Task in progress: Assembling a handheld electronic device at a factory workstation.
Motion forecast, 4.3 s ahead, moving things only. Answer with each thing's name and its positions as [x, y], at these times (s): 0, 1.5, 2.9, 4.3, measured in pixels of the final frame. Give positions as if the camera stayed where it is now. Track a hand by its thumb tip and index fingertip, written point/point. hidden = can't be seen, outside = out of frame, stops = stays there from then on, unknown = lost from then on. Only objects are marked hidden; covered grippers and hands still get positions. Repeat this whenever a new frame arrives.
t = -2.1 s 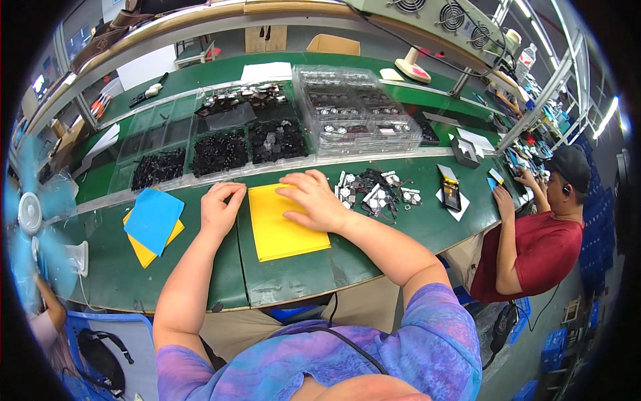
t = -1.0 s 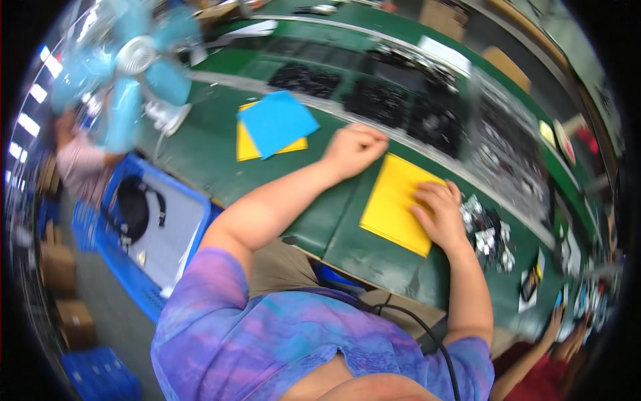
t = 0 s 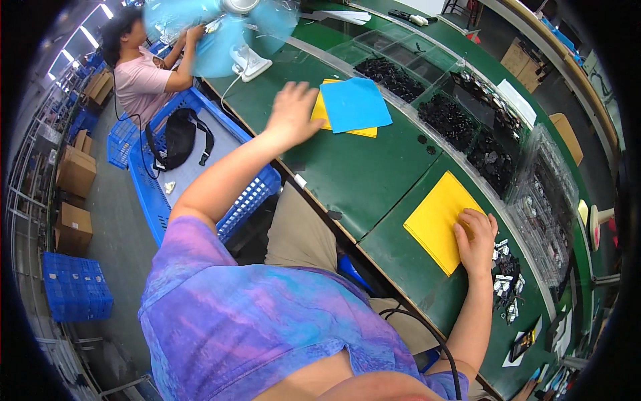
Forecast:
black handheld device casing with screen: hidden hidden [242, 101] [243, 127]
left hand: [321, 120]/[315, 89] [264, 81]/[244, 67] [215, 103]/[223, 103] [232, 130]/[237, 127]

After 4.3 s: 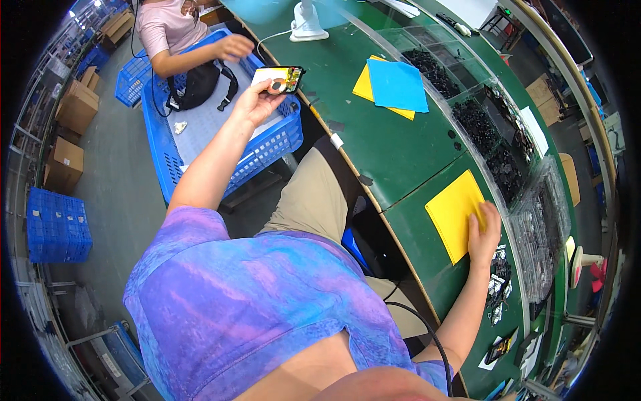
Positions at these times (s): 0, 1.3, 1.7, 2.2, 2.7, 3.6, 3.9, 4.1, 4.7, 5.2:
black handheld device casing with screen: [279, 79] [487, 186] [509, 205] [514, 204] [475, 211] [453, 218] [446, 221] [444, 221] [449, 222] [453, 221]
white paper sheet: [262, 130] [268, 124] [250, 123] [387, 153] [448, 224] [456, 221] stops
left hand: [268, 79]/[272, 78] [262, 134]/[259, 130] [255, 118]/[249, 114] [376, 139]/[384, 134] [461, 191]/[455, 202] [428, 222]/[466, 201] [462, 200]/[467, 185] [458, 194]/[470, 171] [434, 223]/[469, 201] [422, 230]/[465, 207]
right hand: [474, 216]/[479, 208] [494, 205]/[488, 196] [510, 220]/[506, 211] [514, 220]/[510, 212] [491, 214]/[484, 214] [447, 238]/[465, 214] [498, 219]/[500, 214] [496, 249]/[505, 244] [514, 256]/[518, 255] [505, 267]/[508, 263]

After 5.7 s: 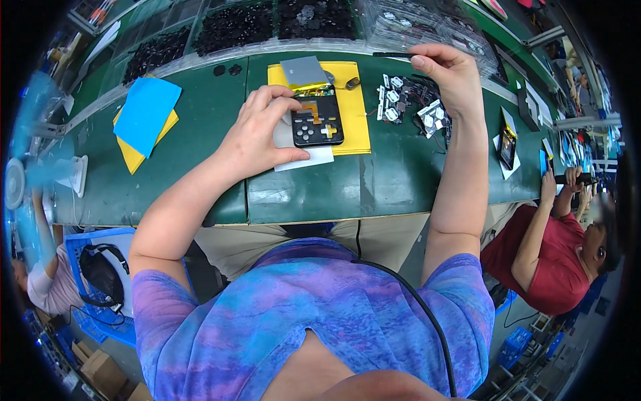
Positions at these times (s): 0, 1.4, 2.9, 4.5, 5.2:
thin black strip: [395, 55] [323, 115] [321, 115] hidden hidden
left hand: [301, 154]/[299, 108] [306, 150]/[317, 102] [306, 149]/[318, 105] [310, 149]/[319, 119] [312, 148]/[320, 117]
right hand: [412, 61]/[411, 49] [341, 112]/[340, 105] [339, 118]/[340, 111] [351, 137]/[345, 128] [259, 69]/[256, 58]

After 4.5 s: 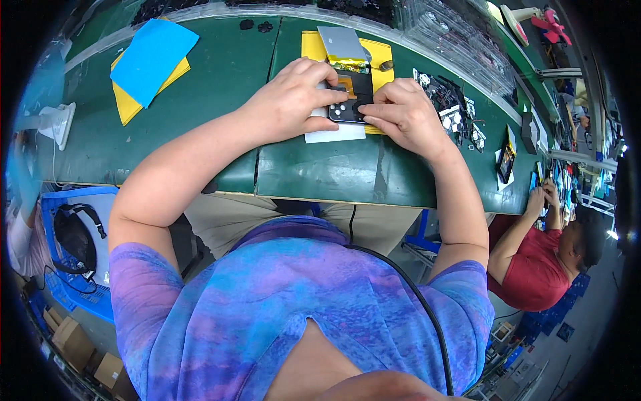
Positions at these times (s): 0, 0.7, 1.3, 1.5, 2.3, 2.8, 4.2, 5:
black handheld device casing with screen: [351, 96] [353, 96] [352, 96] [352, 96] [348, 90] [337, 88] [340, 93] [317, 81]
folded yellow cloth: [369, 82] [369, 82] [369, 82] [369, 82] [369, 82] [370, 99] [353, 118] [335, 111]
round black pad: [265, 27] [265, 27] [331, 73] [343, 100] [338, 106] hidden hidden hidden
black and white circuit board: [422, 83] [422, 83] [422, 83] [422, 83] [422, 83] [420, 96] [352, 35] [290, 7]
left hand: [328, 125]/[345, 97] [330, 125]/[345, 95] [333, 123]/[344, 94] [332, 123]/[341, 93] [327, 123]/[339, 86] [294, 102]/[328, 80] [334, 40]/[347, 37] outside/[287, 2]
right hand: [373, 121]/[369, 111] [289, 32]/[287, 20] [338, 65]/[330, 58] [352, 103]/[350, 97] [353, 120]/[351, 110] [425, 100]/[427, 79] [359, 45]/[366, 41] [341, 103]/[346, 92]

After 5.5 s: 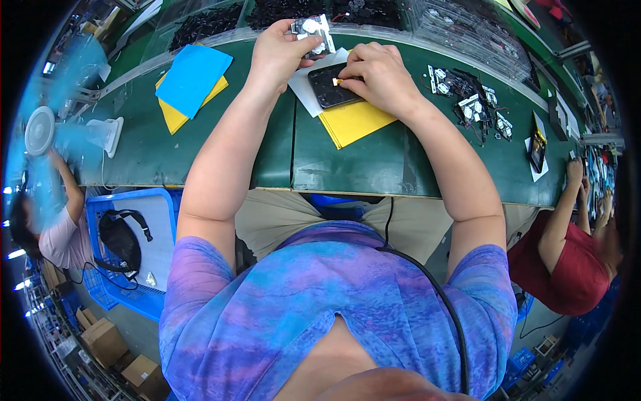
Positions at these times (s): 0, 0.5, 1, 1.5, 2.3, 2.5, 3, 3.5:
black and white circuit board: [314, 35] [326, 49] [331, 53] [331, 53] [335, 57] stops
left hand: [320, 39]/[309, 26] [328, 57]/[328, 41] [331, 62]/[329, 44] [329, 64]/[326, 44] [333, 67]/[330, 49] stops
right hand: [346, 82]/[344, 75] [349, 62]/[350, 58] [347, 59]/[350, 61] [348, 59]/[354, 60] [348, 63]/[353, 64] stops

